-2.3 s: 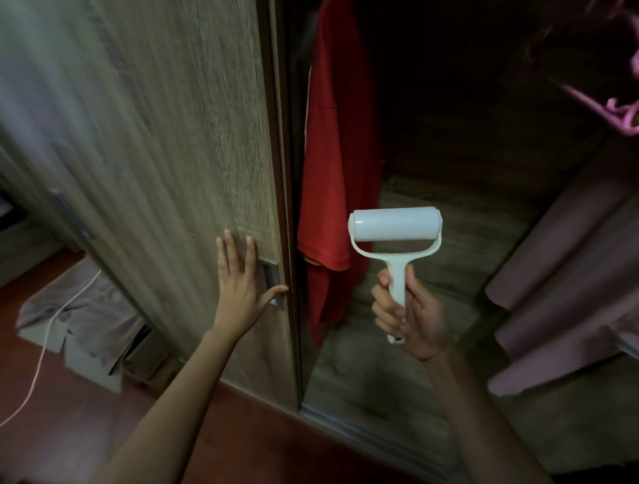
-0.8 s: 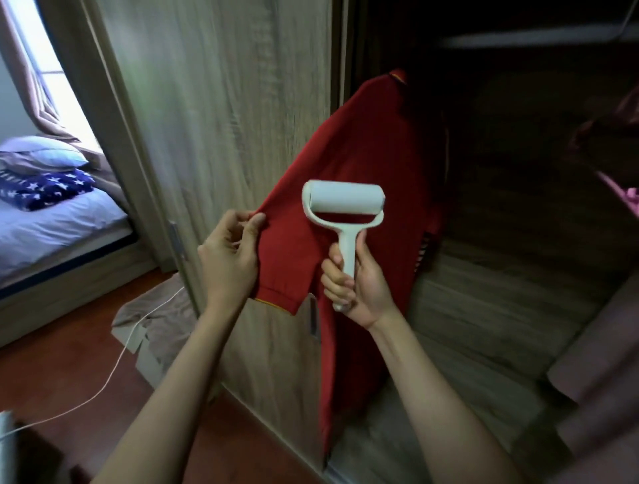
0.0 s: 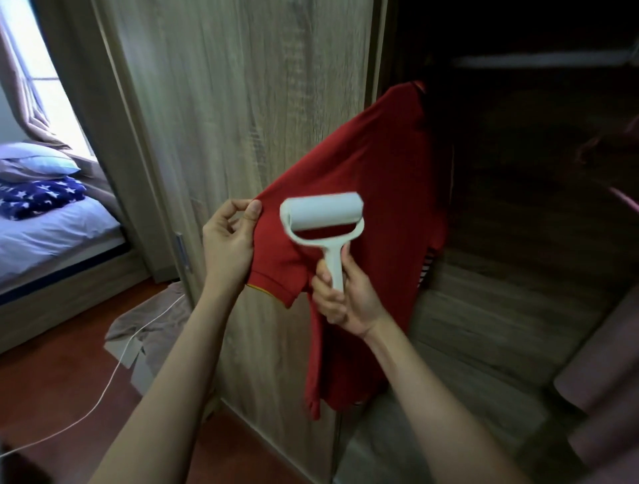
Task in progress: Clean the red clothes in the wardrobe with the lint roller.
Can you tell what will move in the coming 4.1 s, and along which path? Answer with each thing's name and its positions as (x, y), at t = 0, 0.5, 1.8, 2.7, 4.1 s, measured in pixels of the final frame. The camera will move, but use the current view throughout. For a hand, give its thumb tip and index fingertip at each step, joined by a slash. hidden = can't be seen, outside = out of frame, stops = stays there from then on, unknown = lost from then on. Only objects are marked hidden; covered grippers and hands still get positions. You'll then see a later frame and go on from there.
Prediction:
white lint roller: (326, 234) (355, 260) (408, 222) (405, 228) (338, 269)
red polo shirt with yellow trim: (367, 230) (357, 209) (366, 231) (363, 224) (365, 221)
left hand: (256, 202)/(261, 211) (257, 200)/(261, 209) (258, 204)/(262, 208) (260, 204)/(264, 208) (263, 214)/(266, 220)
right hand: (340, 246)/(325, 281) (364, 267)/(350, 299) (402, 229)/(398, 247) (397, 237)/(392, 255) (352, 269)/(352, 310)

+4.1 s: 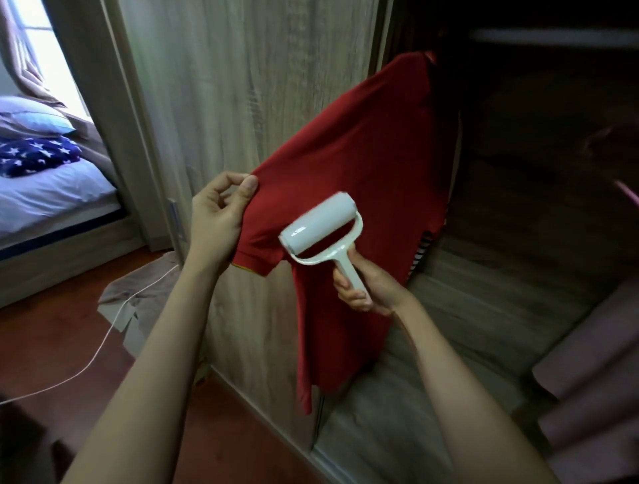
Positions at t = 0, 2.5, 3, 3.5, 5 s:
white lint roller: (329, 242) hidden hidden (389, 270) outside
red polo shirt with yellow trim: (359, 195) (368, 190) (369, 180) (385, 178) (490, 389)
left hand: (255, 179)/(258, 187) (250, 175)/(254, 180) (252, 175)/(257, 182) (268, 195)/(273, 201) outside

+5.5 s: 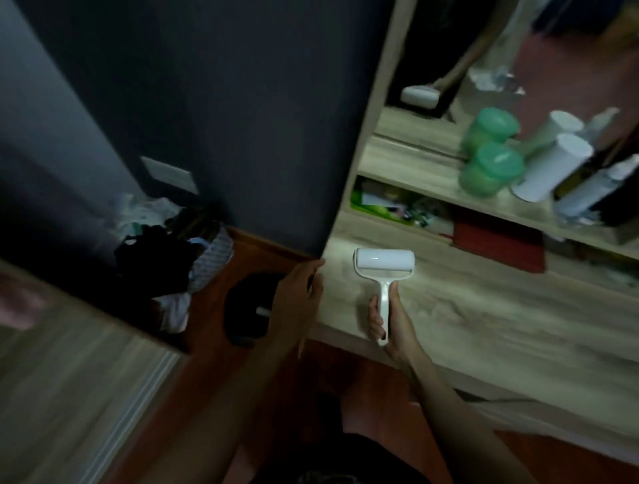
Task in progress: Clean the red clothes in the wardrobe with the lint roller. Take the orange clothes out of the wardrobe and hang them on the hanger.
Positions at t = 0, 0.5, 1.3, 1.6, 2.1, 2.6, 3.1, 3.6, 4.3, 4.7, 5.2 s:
white lint roller: (384, 276) (419, 271) (429, 270) (433, 275) hidden hidden hidden hidden hidden hidden hidden
left hand: (319, 276)/(321, 264) (374, 288)/(356, 273) (360, 293)/(354, 267) (302, 283)/(308, 266) unknown
right hand: (393, 281)/(371, 309) (424, 276)/(402, 294) (426, 288)/(435, 280) (383, 262)/(391, 242) outside unknown

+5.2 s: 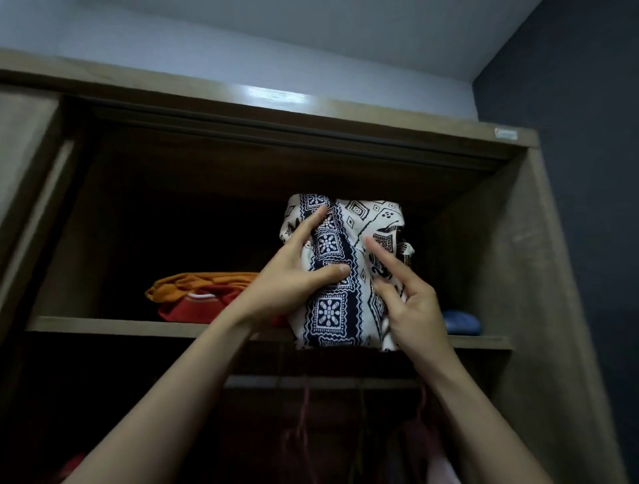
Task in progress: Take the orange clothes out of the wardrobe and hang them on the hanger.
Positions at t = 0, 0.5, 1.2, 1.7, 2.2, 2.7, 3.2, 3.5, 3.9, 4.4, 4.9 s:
black and white patterned garment: (344, 271) (369, 275) (363, 294) (392, 295) stops
orange garment: (200, 284) (200, 284) (200, 284) (200, 284) (206, 282) (187, 283) (178, 263) (182, 265) (199, 262) (201, 243) (169, 259)
folded red garment with white trim: (205, 306) (205, 306) (205, 306) (205, 306) (205, 306) (205, 306) (187, 306) (192, 307) (179, 307) (207, 303) (191, 306)
left hand: (347, 269)/(329, 201) (378, 270)/(367, 237) (357, 281)/(352, 255) (251, 255)/(256, 213) (185, 274)/(178, 257) (175, 278)/(185, 271) (165, 258)/(177, 249) (184, 253)/(193, 241) (195, 281)/(205, 262) (198, 228)/(197, 226) (164, 256)/(168, 250)
right hand: (370, 280)/(362, 240) (402, 280)/(389, 251) (400, 294)/(403, 277) (327, 269)/(332, 233) (254, 261)/(268, 265) (231, 274)/(232, 275) (234, 260)/(231, 249) (236, 262)/(235, 257) (208, 300)/(250, 245) (189, 331)/(208, 302) (243, 337)/(235, 322)

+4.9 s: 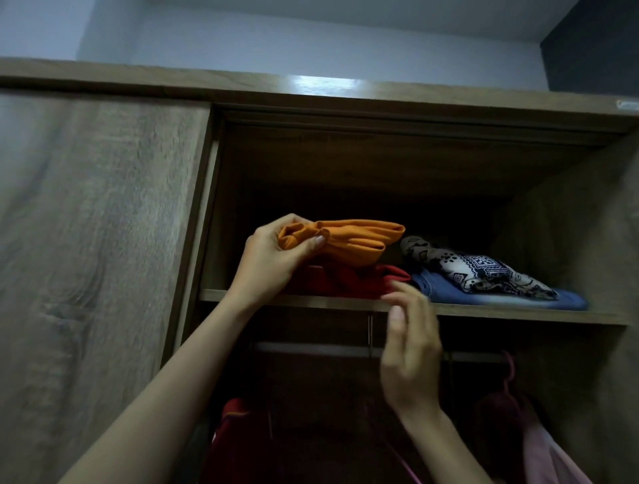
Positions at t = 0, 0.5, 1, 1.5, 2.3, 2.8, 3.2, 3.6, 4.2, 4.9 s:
orange garment: (341, 240) (337, 277) (330, 277) (359, 299) outside outside outside outside outside outside
left hand: (320, 239)/(319, 234) (292, 242)/(286, 247) (314, 260)/(299, 232) (333, 313)/(321, 254) outside outside outside outside outside outside
right hand: (398, 305)/(380, 294) (387, 221)/(379, 243) (349, 253)/(360, 235) (387, 316)/(413, 262) outside outside outside outside outside outside

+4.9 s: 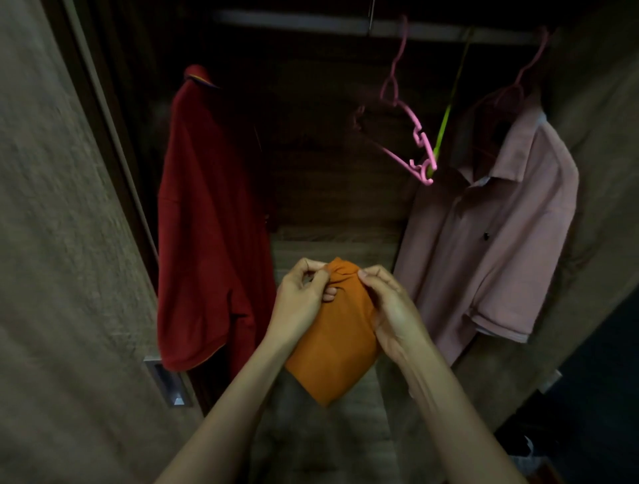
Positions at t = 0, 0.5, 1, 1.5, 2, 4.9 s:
orange garment: (334, 334) (346, 326) (344, 326) (346, 340) (364, 363) hidden
left hand: (326, 267)/(331, 273) (332, 273)/(330, 280) (277, 274)/(281, 282) (343, 295)/(334, 290) (322, 277)/(325, 284) unknown
right hand: (357, 273)/(361, 282) (369, 267)/(373, 275) (432, 232)/(429, 242) (377, 223)/(376, 237) (392, 239)/(388, 250) (399, 107)/(387, 110)

